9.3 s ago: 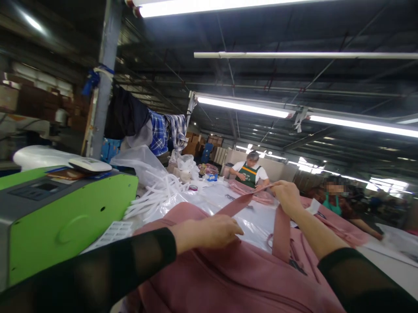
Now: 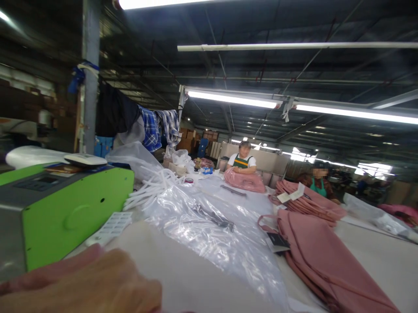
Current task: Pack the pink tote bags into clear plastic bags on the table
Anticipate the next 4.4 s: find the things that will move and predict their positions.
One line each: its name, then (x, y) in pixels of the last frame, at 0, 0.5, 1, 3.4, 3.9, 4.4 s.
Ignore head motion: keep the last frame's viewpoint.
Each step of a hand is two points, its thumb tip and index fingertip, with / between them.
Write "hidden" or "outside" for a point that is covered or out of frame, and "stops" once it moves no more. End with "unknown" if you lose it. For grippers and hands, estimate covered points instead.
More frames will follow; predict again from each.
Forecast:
pink tote bag: hidden outside (200, 273) (197, 288) (197, 289) (192, 296)

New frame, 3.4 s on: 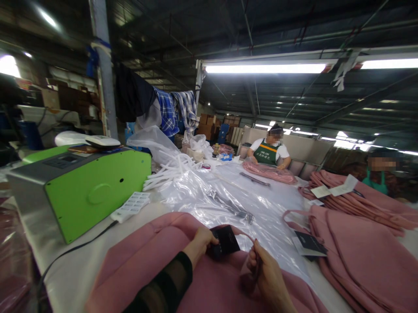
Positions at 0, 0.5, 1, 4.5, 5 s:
pink tote bag: (206, 280) (204, 283) (196, 293) (174, 243) (171, 248)
left hand: (221, 233)/(219, 238) (205, 239)/(205, 235) unknown
right hand: (253, 237)/(254, 251) (252, 240)/(253, 254) (213, 292)/(221, 307) (237, 240)/(235, 238) unknown

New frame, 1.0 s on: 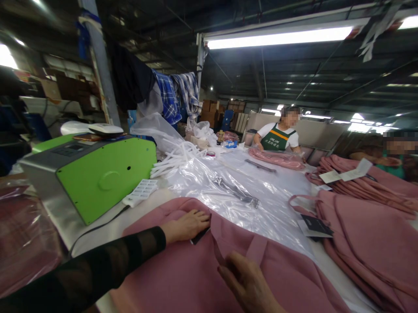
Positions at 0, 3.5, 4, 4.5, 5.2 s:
pink tote bag: (206, 270) (183, 226) (180, 231) stops
clear plastic bag: (232, 198) (232, 198) (232, 198) (222, 173) (226, 161)
right hand: (221, 269)/(229, 281) (243, 224)/(241, 222) unknown

